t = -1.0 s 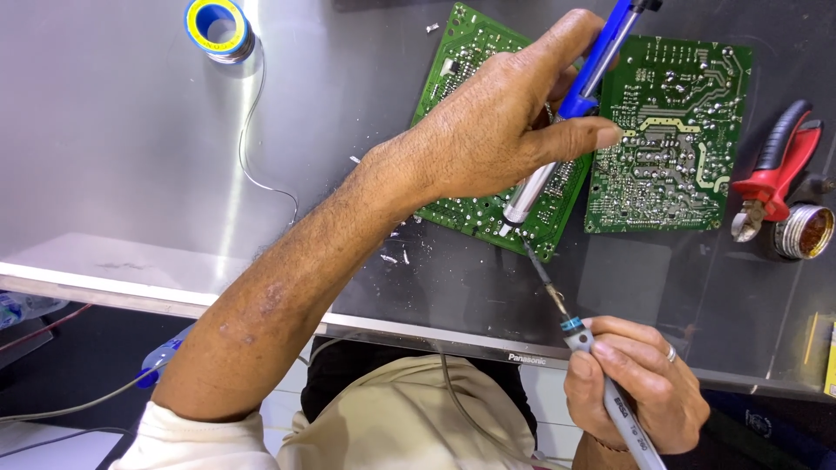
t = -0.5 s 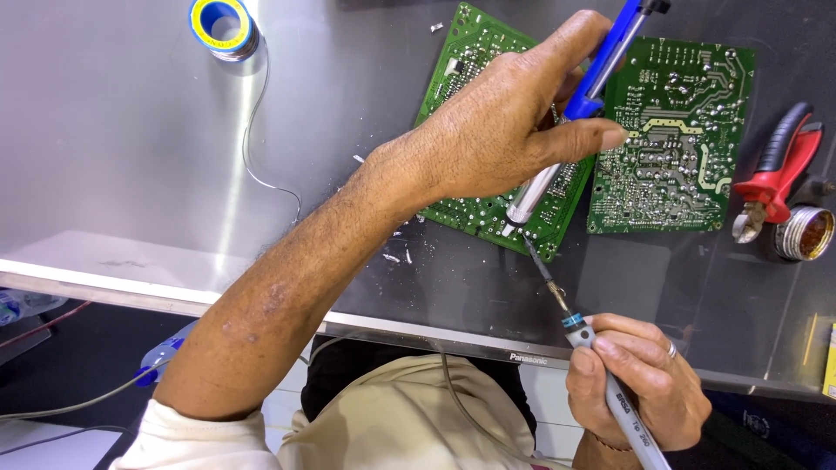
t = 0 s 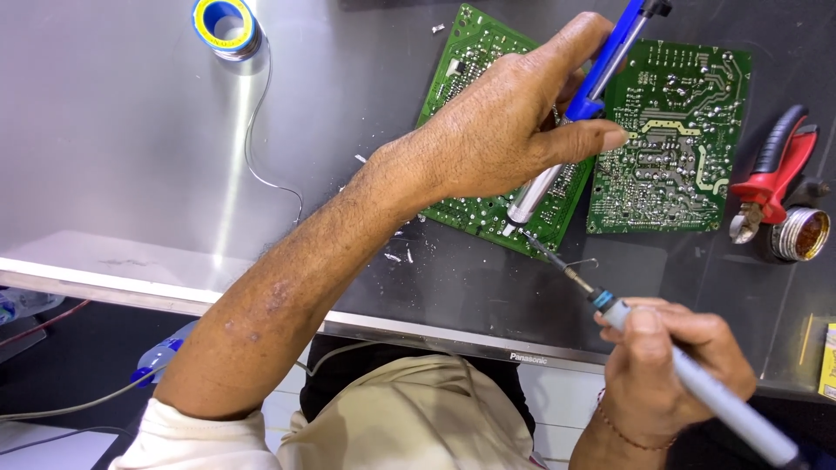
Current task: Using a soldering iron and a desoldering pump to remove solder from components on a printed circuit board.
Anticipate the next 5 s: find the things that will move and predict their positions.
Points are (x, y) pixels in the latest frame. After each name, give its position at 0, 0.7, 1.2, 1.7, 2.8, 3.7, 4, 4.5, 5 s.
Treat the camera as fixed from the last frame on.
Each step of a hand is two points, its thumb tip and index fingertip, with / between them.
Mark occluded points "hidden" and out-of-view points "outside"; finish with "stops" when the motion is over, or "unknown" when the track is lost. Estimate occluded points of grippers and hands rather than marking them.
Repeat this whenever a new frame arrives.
grey soldering iron: (660, 349) (649, 355) (640, 363) (653, 356) (652, 361) (650, 361) (650, 361) (676, 344) (696, 291)
left hand: (625, 136)/(604, 81) (628, 125)/(613, 52) (630, 117)/outside (638, 126)/(627, 38) (637, 128)/(624, 47) (639, 131)/(618, 58) (639, 130)/(617, 57) (640, 129)/(615, 61) (634, 130)/outside
right hand: (643, 311)/(643, 324) (634, 319)/(647, 324) (622, 329)/(637, 335) (641, 317)/(647, 331) (640, 325)/(647, 338) (635, 322)/(643, 334) (636, 322)/(643, 336) (654, 304)/(650, 320) (665, 252)/(685, 261)

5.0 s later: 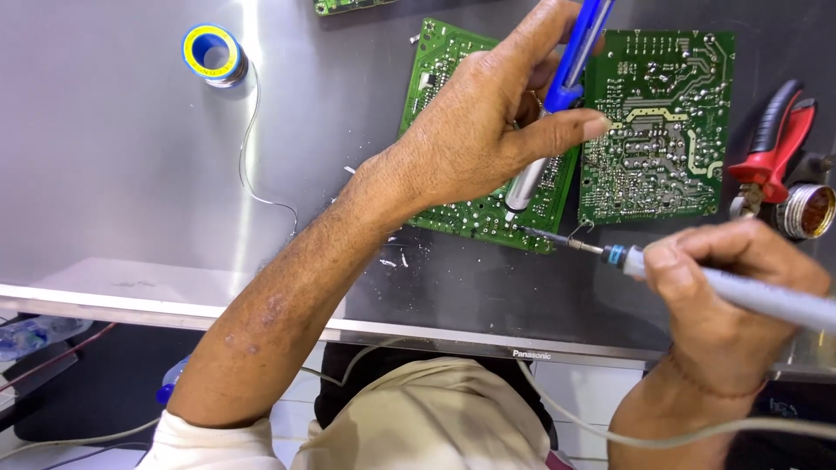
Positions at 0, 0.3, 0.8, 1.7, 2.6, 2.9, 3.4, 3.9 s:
grey soldering iron: (690, 277) (690, 217) (677, 190) (680, 210) (678, 243) stops
left hand: (605, 122)/outside (604, 121)/outside (597, 119)/outside stops
right hand: (655, 240)/(677, 248) (667, 195)/(683, 201) (655, 174)/(673, 178) (656, 192)/(682, 199) (650, 224)/(675, 226) (651, 226)/(670, 227) (657, 221)/(681, 222) (653, 222)/(678, 221)

